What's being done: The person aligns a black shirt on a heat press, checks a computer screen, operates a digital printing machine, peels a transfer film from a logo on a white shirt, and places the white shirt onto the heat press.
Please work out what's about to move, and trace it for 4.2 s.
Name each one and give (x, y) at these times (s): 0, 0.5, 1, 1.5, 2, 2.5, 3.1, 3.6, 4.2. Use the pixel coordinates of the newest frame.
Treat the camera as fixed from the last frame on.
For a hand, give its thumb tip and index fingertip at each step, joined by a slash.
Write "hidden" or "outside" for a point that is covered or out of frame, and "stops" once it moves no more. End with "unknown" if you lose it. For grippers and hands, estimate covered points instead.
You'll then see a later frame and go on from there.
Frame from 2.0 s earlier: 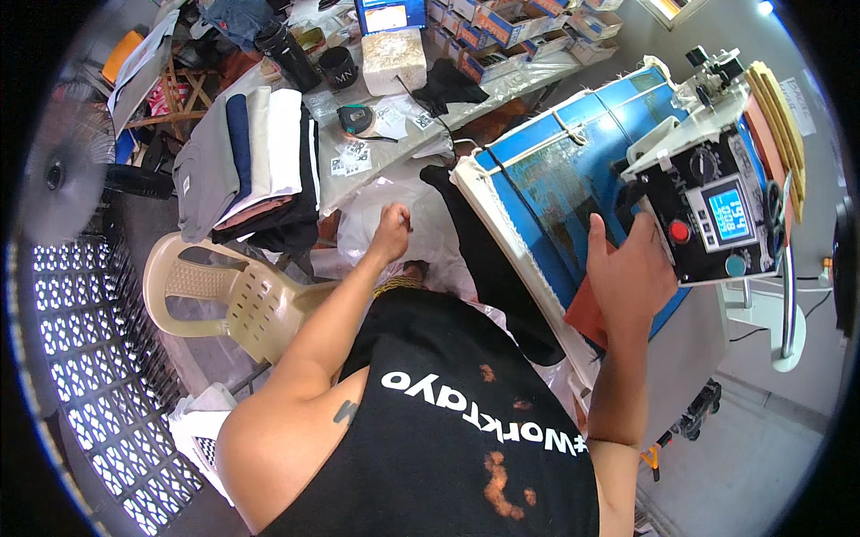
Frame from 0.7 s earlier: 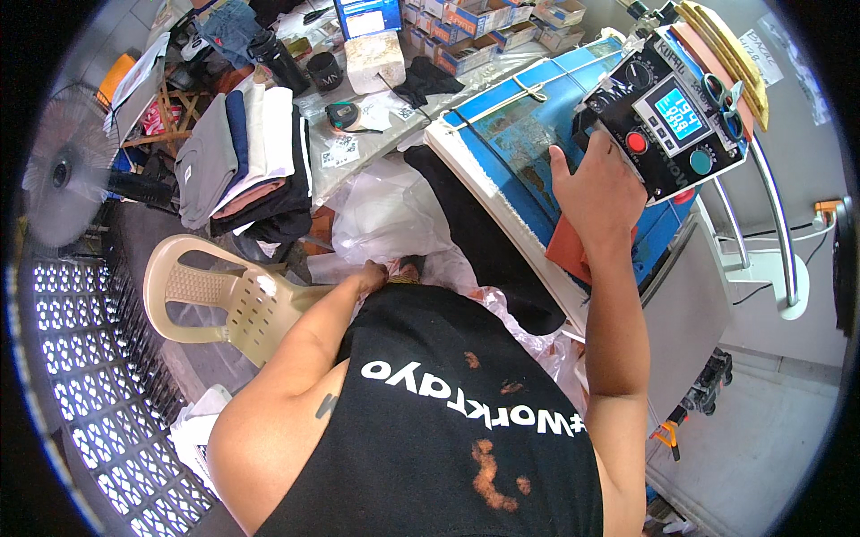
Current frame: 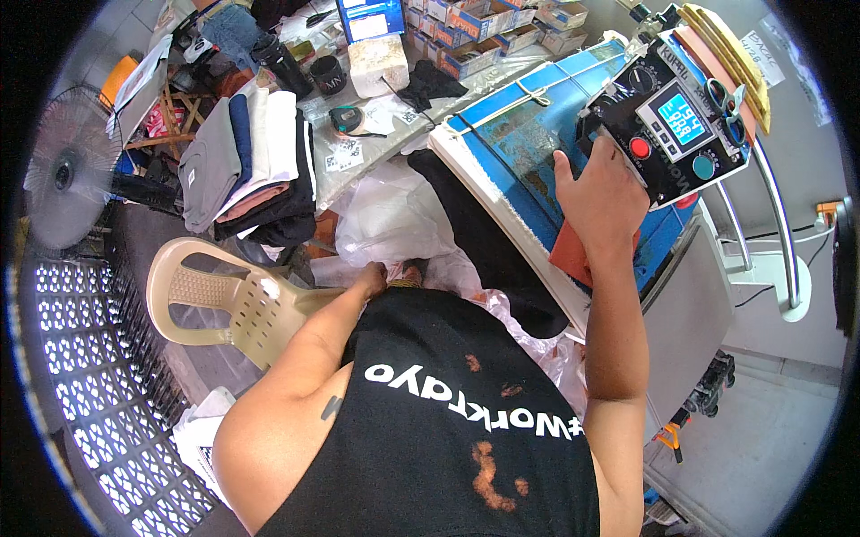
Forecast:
left hand: (379, 283)/(382, 280) (382, 275)/(379, 270) (385, 291)/(386, 282) (387, 294)/(387, 286) (401, 302)/(400, 293) (411, 282)/(409, 274) (399, 286)/(396, 279) stops

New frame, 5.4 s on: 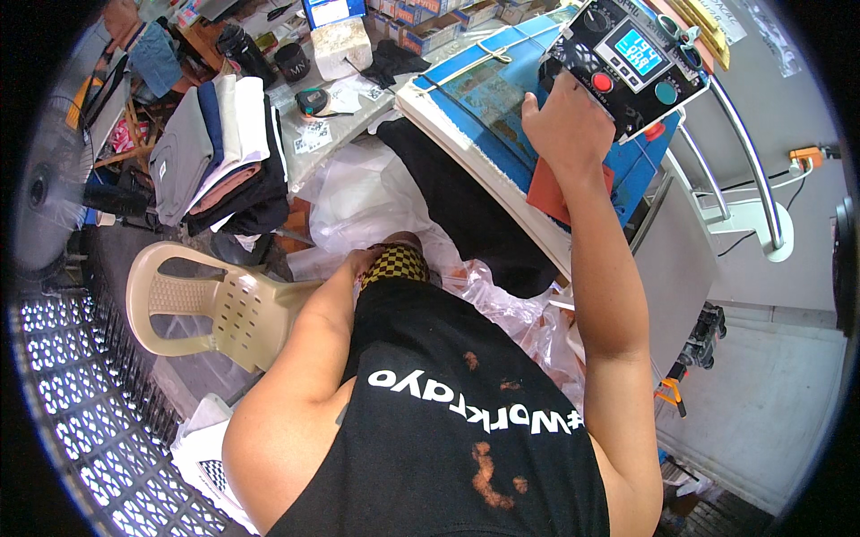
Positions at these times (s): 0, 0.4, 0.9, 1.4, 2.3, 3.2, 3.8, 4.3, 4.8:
left hand: (379, 261)/(372, 258) (373, 248)/(364, 248) (374, 275)/(369, 276) (349, 305)/(352, 303) (291, 428)/(285, 425) (305, 497)/(296, 504) stops
right hand: (535, 97)/(564, 92) (537, 98)/(564, 93) (545, 96)/(571, 89) (550, 94)/(573, 91) (553, 75)/(575, 47) (290, 492)/(291, 495) (291, 495)/(291, 499) (291, 493)/(289, 495) (287, 489)/(282, 488)

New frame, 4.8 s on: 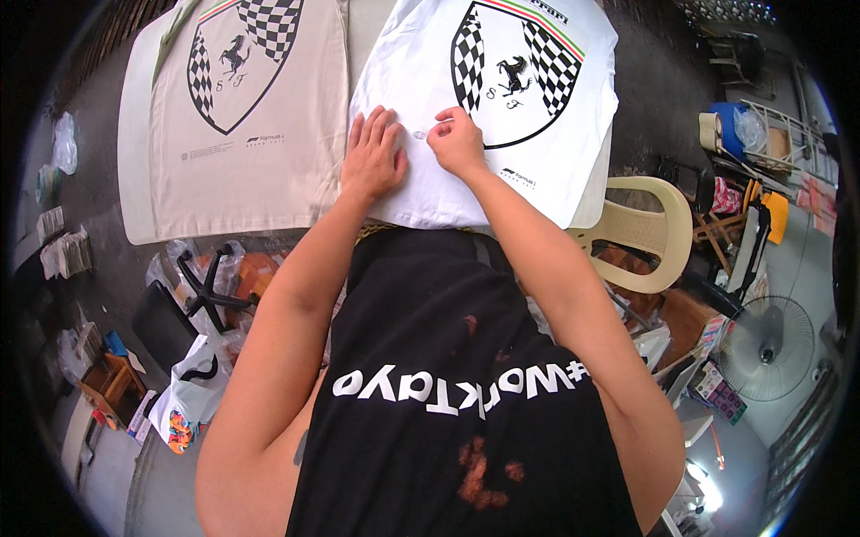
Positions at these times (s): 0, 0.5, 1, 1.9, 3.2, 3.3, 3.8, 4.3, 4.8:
large translucent transfer film: (508, 81) (508, 80) (501, 89) (498, 89) (500, 82) (507, 63) (533, 17) (587, 24) (661, 94)
left hand: (399, 151)/(398, 128) (399, 156)/(421, 136) (397, 158)/(418, 134) (388, 159)/(413, 135) (385, 155)/(408, 134) (385, 156)/(408, 136) (383, 162)/(407, 138) stops
right hand: (434, 133)/(439, 121) (459, 120)/(466, 112) (499, 102)/(504, 96) (516, 79)/(518, 73) (542, 123)/(532, 108) (547, 99)/(540, 88) (597, 17)/(601, 27) (639, 53)/(639, 54) (678, 149)/(685, 150)

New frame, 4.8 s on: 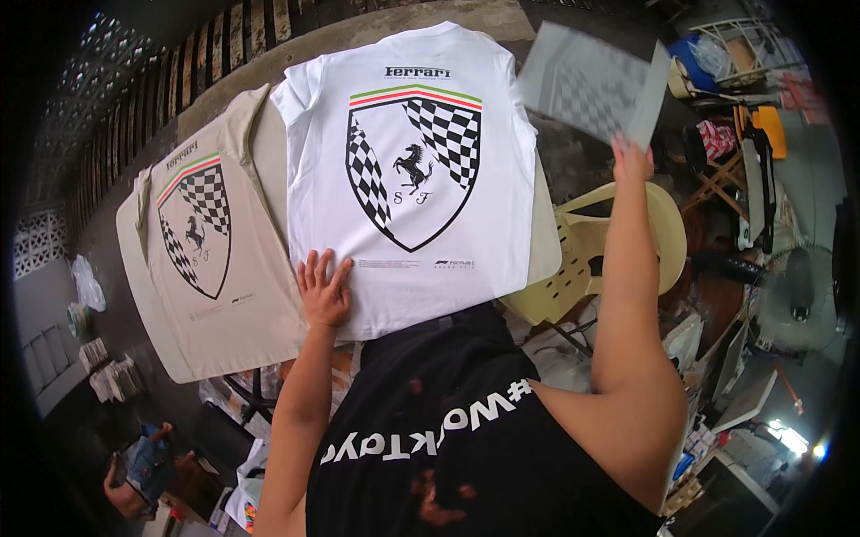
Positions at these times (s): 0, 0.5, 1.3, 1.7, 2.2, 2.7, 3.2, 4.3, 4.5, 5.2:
white Ferrari T-shirt: (407, 185) (407, 185) (412, 202) (427, 227) (444, 238) (453, 463) outside outside outside outside
large translucent transfer film: (594, 83) (533, 379) (562, 400) hidden hidden hidden hidden hidden hidden hidden
left hand: (340, 286)/(348, 260) (321, 255)/(331, 233) (381, 292)/(377, 272) (419, 327)/(424, 320) (415, 214)/(414, 202) (468, 448)/(446, 422) outside outside outside outside
right hand: (628, 140)/(639, 134) (499, 418)/(502, 413) (573, 418)/(580, 428) (491, 400)/(505, 396) (483, 370)/(477, 366) (429, 509)/(434, 495) outside outside outside outside

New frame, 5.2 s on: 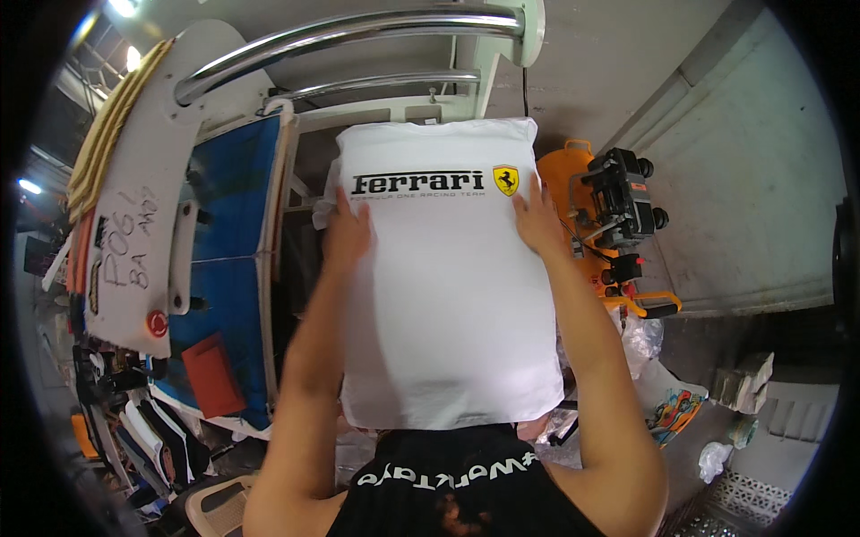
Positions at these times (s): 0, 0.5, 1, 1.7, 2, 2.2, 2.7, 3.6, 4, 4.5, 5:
white Ferrari T-shirt: (446, 268) (444, 286) (434, 298) stops
blue heat press head with control panel: (208, 255) (208, 255) (208, 255) (208, 255) (208, 255) (208, 255) (208, 255) (208, 255) (205, 277) (267, 330) (310, 279)
narrow transfer film strip: (434, 184) (441, 178) (439, 184) (439, 184) (439, 184) (439, 183) (443, 177) (623, 192) (521, 400) (352, 467) hidden
left hand: (365, 206)/(338, 188) (349, 338)/(356, 338) (349, 370)/(350, 372) (300, 451)/(301, 448) (289, 457)/(290, 454) (320, 468)/(322, 466) (314, 465)/(316, 462) (157, 357)/(142, 351) (185, 337)/(162, 330) (344, 486)/(335, 472) (239, 423)/(243, 427)
right hand: (516, 197)/(536, 174) (574, 333)/(578, 339) (406, 230)/(403, 226) (370, 190)/(362, 175) (362, 196)/(347, 183) (361, 192)/(350, 177) (391, 159)/(394, 152) (689, 201)/(697, 201) (504, 417)/(505, 412) (352, 492)/(337, 494) (284, 325)/(372, 284)

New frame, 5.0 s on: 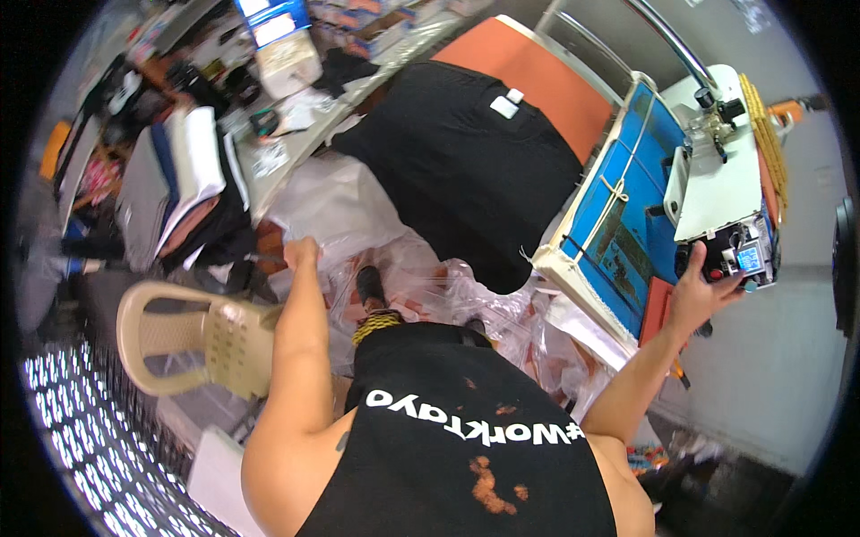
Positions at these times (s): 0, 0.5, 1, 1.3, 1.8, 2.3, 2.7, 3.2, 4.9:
black T-shirt: (464, 168) (464, 168) (462, 151) (459, 147) (384, 220) (291, 399) (220, 484) (201, 477) (201, 477)
blue heat press head with control panel: (645, 215) (672, 242) (663, 244) stops
left hand: (307, 242)/(302, 248) (392, 144)/(410, 129) (448, 61)/(461, 51) (444, 66)/(448, 62) (273, 301)/(274, 292) (314, 485)/(310, 484) outside (266, 470)/(254, 478) (160, 237)/(162, 236)
right hand: (697, 243)/(745, 270) (708, 273)/(759, 308) (707, 264)/(755, 304) (631, 194)/(674, 188) (446, 179)/(444, 161) (277, 289)/(273, 286) (108, 427)/(99, 420) (382, 285)/(381, 274) (397, 303)/(399, 301)

